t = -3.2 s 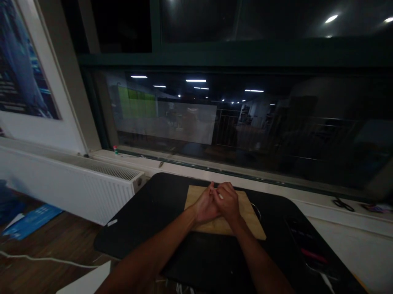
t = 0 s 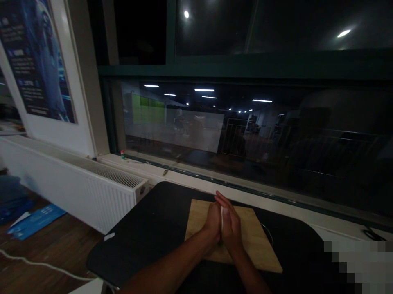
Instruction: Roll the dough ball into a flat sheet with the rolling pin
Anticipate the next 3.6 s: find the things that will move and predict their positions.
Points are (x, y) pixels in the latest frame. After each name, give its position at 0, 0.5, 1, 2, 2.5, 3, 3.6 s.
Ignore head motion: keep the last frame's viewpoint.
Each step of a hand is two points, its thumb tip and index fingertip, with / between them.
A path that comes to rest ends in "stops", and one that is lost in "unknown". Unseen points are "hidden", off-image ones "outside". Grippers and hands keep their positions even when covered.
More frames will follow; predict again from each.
white dough: (221, 217) (221, 212) (220, 208) (221, 210) hidden hidden hidden
right hand: (226, 207)/(216, 197) (225, 205)/(222, 190) (220, 209)/(217, 193) (218, 210)/(218, 192) (223, 203)/(216, 198) (226, 207)/(223, 191) (228, 205)/(222, 194)

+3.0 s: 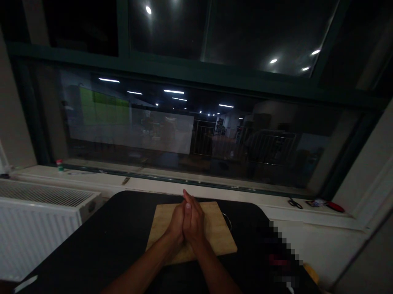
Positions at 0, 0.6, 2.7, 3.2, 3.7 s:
left hand: (191, 204)/(193, 206) (192, 202)/(195, 199) (189, 202)/(194, 201) (190, 195)/(192, 197) (193, 195)/(197, 201)

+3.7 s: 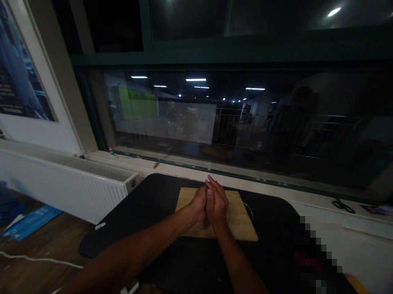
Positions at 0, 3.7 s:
left hand: (213, 181)/(217, 187) (208, 188)/(213, 189)

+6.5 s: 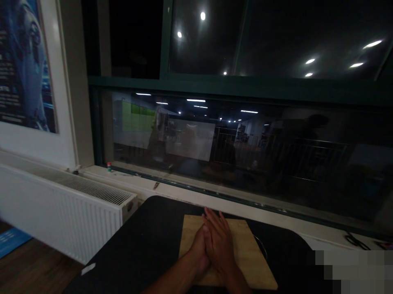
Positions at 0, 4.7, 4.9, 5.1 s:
wooden rolling pin: hidden (235, 209) (237, 213) (250, 223)
left hand: (214, 221)/(219, 223) (210, 197)/(214, 195) (218, 250)/(212, 212) (199, 277)/(199, 228)
right hand: (206, 228)/(201, 215) (253, 227)/(255, 200) (239, 222)/(240, 221) (251, 229)/(251, 235)

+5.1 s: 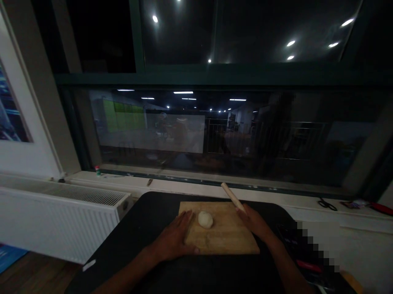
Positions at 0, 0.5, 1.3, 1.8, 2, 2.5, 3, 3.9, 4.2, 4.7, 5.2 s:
white dough: (206, 220) (213, 216) (214, 220) (216, 222) (215, 219) (215, 221) (214, 220) (215, 221) (216, 222) (215, 212) (216, 210)
wooden rolling pin: (237, 203) (241, 197) (214, 213) (219, 213) (217, 211) (217, 214) (216, 222) (216, 229) (215, 230) (215, 213) (218, 212)
bamboo cutting board: (213, 225) (213, 225) (213, 225) (213, 225) (213, 225) (213, 225) (213, 225) (213, 225) (213, 225) (211, 217) (210, 215)
left hand: (193, 254)/(191, 214) (215, 225)/(216, 208) (205, 203)/(208, 201) (207, 203)/(207, 198) (205, 203)/(207, 201) (205, 205)/(206, 205) (202, 211)/(205, 211) (204, 216)/(208, 215) (204, 218)/(207, 214) (203, 205)/(204, 209) (207, 204)/(207, 202)
right hand: (237, 208)/(238, 213) (242, 203)/(242, 202) (213, 212)/(219, 213) (230, 205)/(227, 206) (228, 201)/(230, 207) (229, 207)/(231, 213) (227, 213)/(231, 220) (229, 227)/(227, 225) (227, 227)/(226, 225) (221, 196)/(223, 202) (224, 199)/(220, 196)

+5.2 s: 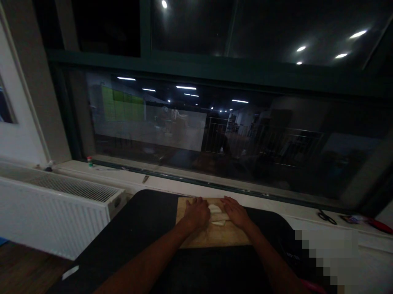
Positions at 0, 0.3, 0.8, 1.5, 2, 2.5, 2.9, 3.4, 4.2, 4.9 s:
white dough: (216, 215) (217, 217) (217, 219) (218, 217) (219, 226) (219, 228) (220, 227) (220, 241) stops
wooden rolling pin: (218, 217) (219, 225) (218, 228) (217, 212) (219, 230) (218, 218) (216, 210) (218, 223) stops
bamboo cutting board: (210, 220) (210, 220) (210, 224) (213, 219) (212, 230) (215, 234) (215, 228) (218, 247) stops
left hand: (208, 208)/(207, 205) (209, 214)/(210, 205) (208, 218)/(209, 210) (208, 210)/(204, 206) (208, 221)/(210, 213) (206, 213)/(208, 209) (206, 205)/(204, 201) (207, 212)/(207, 210) (208, 214)/(209, 209) (211, 213)/(210, 206)
right hand: (225, 203)/(221, 199) (231, 216)/(229, 214) (232, 221)/(231, 226) (224, 201)/(218, 197) (233, 226)/(229, 222) (230, 203)/(230, 209) (223, 206)/(220, 205) (229, 213)/(229, 221) (231, 220)/(229, 218) (230, 214)/(228, 214)

